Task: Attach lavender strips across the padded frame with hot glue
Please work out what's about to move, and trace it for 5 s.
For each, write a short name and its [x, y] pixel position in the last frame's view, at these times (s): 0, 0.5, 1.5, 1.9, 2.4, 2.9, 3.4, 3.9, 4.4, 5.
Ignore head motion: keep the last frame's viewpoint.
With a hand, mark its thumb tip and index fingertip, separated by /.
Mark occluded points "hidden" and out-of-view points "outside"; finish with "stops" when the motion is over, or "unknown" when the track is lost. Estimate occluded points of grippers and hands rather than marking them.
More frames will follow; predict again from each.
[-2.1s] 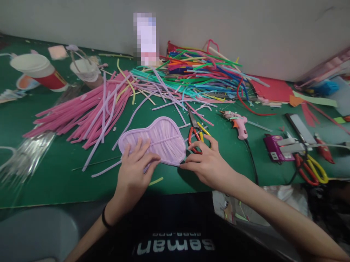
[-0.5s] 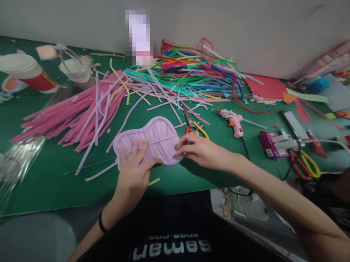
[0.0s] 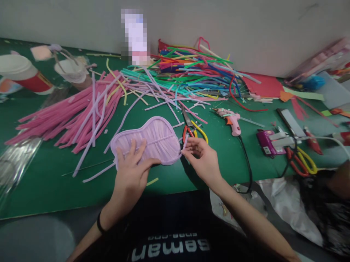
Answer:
right hand: [183, 152]/[186, 141] [182, 151]/[178, 143] [183, 145]/[184, 139] [179, 149]/[179, 140] [180, 145]/[179, 139] [178, 143]/[176, 138] [177, 140]/[175, 138] [176, 140]/[175, 138] [180, 142]/[178, 140] [174, 160]/[177, 146]

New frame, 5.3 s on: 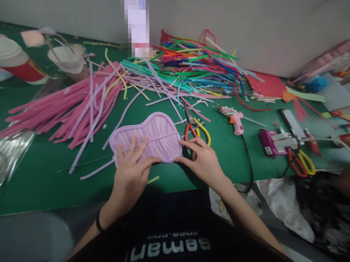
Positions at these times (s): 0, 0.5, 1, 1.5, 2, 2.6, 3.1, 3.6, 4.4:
lavender butterfly-shaped pipe cleaner frame: [147, 139] [149, 140] [147, 142] [149, 112] [197, 56] hidden hidden hidden hidden
left hand: [150, 161]/[159, 162] [152, 164]/[155, 158] [171, 134]/[170, 123] [156, 54]/[152, 59] unknown
right hand: [176, 159]/[179, 143] [194, 144]/[195, 147] [189, 151]/[190, 154] [219, 111]/[216, 124] [265, 11]/outside unknown

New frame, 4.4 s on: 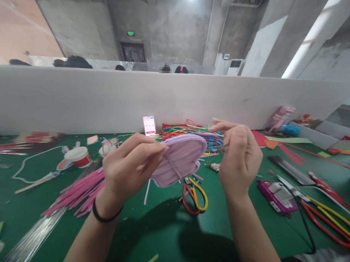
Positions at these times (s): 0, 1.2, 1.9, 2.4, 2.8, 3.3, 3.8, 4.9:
lavender butterfly-shaped pipe cleaner frame: [175, 159] [171, 170] [172, 163] [172, 164] [174, 165] [163, 154] stops
left hand: [163, 151]/[167, 152] [172, 156]/[176, 147] [164, 150]/[168, 149] [164, 151]/[169, 149] [165, 155]/[170, 152] [152, 138]/[150, 134] stops
right hand: [238, 129]/[221, 144] [177, 155]/[180, 148] [193, 136]/[189, 143] [190, 140]/[187, 144] [181, 148]/[182, 147] [231, 119]/[214, 139] [204, 127]/[197, 141] [198, 140]/[188, 124]

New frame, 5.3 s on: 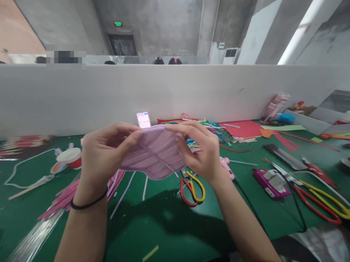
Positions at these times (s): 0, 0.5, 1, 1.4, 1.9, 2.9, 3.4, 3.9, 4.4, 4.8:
lavender butterfly-shaped pipe cleaner frame: [154, 152] [155, 152] [157, 155] [160, 160] [163, 161] [164, 156] [170, 153] [153, 145] [159, 145] [164, 149]
left hand: [143, 133]/[142, 133] [143, 133]/[142, 133] [147, 136]/[147, 136] [152, 144]/[155, 143] [159, 151]/[162, 144] [155, 140]/[152, 131] [164, 151]/[166, 135] [143, 144]/[141, 128] [152, 143]/[156, 131] [163, 150]/[173, 140]
right hand: [182, 139]/[166, 130] [184, 137]/[170, 122] [195, 120]/[185, 123] [177, 132]/[176, 143] [173, 141]/[169, 141] [186, 128]/[175, 132] [236, 116]/[216, 145] [219, 120]/[213, 130] [202, 122]/[189, 137] [174, 135]/[174, 136]

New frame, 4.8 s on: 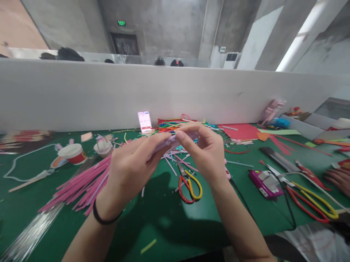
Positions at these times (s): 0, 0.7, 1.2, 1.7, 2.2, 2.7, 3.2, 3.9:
lavender butterfly-shaped pipe cleaner frame: [167, 145] [165, 149] [166, 144] [162, 161] [159, 170] [165, 157] [163, 153] [155, 148]
left hand: [166, 146]/[175, 137] [162, 147]/[171, 136] [158, 135]/[156, 118] [150, 130]/[151, 122] [154, 135]/[153, 126] [158, 134]/[155, 122] [153, 131]/[149, 120] [145, 126]/[138, 115]
right hand: [176, 133]/[176, 134] [179, 138]/[169, 143] [223, 114]/[196, 124] [191, 122]/[182, 129] [179, 140]/[177, 142] [179, 129]/[183, 126] [181, 132]/[180, 123] [185, 144]/[175, 143]

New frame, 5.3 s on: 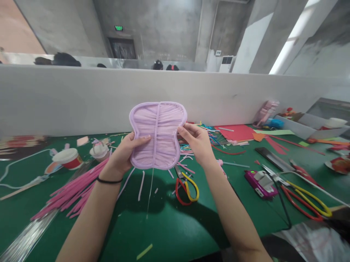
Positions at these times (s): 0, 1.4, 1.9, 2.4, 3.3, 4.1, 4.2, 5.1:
lavender butterfly-shaped pipe cleaner frame: [156, 135] [154, 135] [152, 136] [151, 138] [148, 134] [148, 143] [152, 145] [156, 146]
left hand: [154, 138]/[155, 132] [151, 140]/[152, 132] [146, 142]/[147, 133] [143, 147]/[140, 144] [141, 144]/[139, 140] [141, 146]/[144, 145] [144, 148]/[145, 149] [154, 145]/[154, 141]
right hand: [177, 128]/[176, 130] [175, 133]/[179, 138] [181, 128]/[179, 131] [182, 126]/[179, 122] [249, 114]/[216, 118] [177, 150]/[176, 133] [176, 147]/[175, 132] [204, 116]/[200, 126]

